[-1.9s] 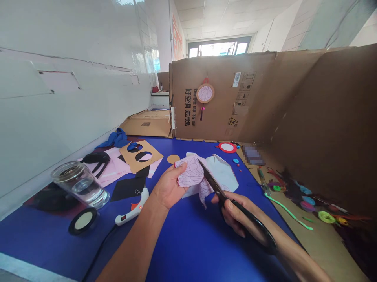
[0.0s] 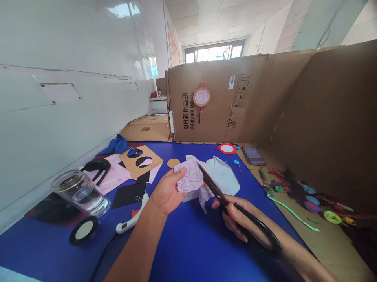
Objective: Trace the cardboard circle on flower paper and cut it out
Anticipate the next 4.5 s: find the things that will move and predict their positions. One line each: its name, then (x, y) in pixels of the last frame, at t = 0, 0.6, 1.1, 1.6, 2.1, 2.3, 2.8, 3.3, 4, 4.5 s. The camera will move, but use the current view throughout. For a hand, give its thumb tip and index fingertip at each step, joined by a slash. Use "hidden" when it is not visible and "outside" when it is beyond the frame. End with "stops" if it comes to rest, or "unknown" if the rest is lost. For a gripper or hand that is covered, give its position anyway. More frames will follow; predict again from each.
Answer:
left hand: (187, 168)/(192, 160) (188, 169)/(193, 163) (187, 169)/(193, 161) (188, 170)/(193, 162) (189, 170)/(196, 164) (190, 171)/(197, 165) (190, 172)/(197, 165) (188, 173)/(196, 164) (187, 173)/(195, 167) (189, 174)/(197, 172)

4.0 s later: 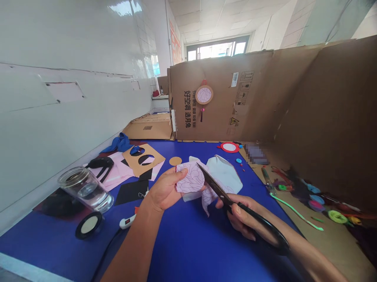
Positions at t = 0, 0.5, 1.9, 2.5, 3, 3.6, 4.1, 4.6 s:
black scissors: (232, 205) (232, 205) (233, 196) (228, 200) stops
pink flower-patterned paper: (191, 177) (192, 178) (201, 170) (193, 172) (191, 170) (190, 170) (190, 169) (193, 170)
left hand: (189, 170)/(197, 165) (191, 172)/(198, 169) (194, 168)/(201, 169) (195, 165)/(194, 166) (186, 163)/(190, 160) (186, 163)/(189, 159) (184, 164)/(189, 158) (185, 165)/(193, 160)
right hand: (230, 203)/(217, 209) (231, 204)/(217, 210) (228, 193)/(221, 202) (223, 197)/(215, 206) (221, 199)/(212, 206) stops

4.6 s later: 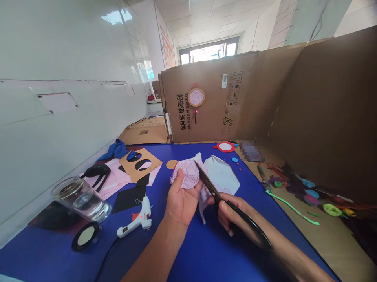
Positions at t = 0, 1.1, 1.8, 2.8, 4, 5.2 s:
left hand: (181, 168)/(187, 163) (181, 168)/(187, 162) (182, 169)/(189, 162) (182, 169)/(189, 162) (189, 171)/(186, 166) (189, 170)/(187, 166)
right hand: (217, 202)/(208, 206) (218, 203)/(212, 210) (220, 202)/(212, 207) (222, 204)/(217, 213) (217, 201)/(217, 214) (216, 203)/(207, 211)

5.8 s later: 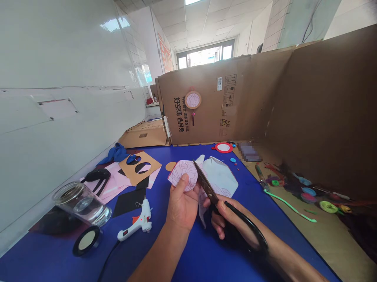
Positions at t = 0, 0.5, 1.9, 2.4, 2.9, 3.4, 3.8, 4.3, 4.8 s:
left hand: (188, 173)/(187, 169) (189, 173)/(186, 171) (185, 170)/(184, 168) (184, 170)/(182, 168) (184, 169)/(181, 167) stops

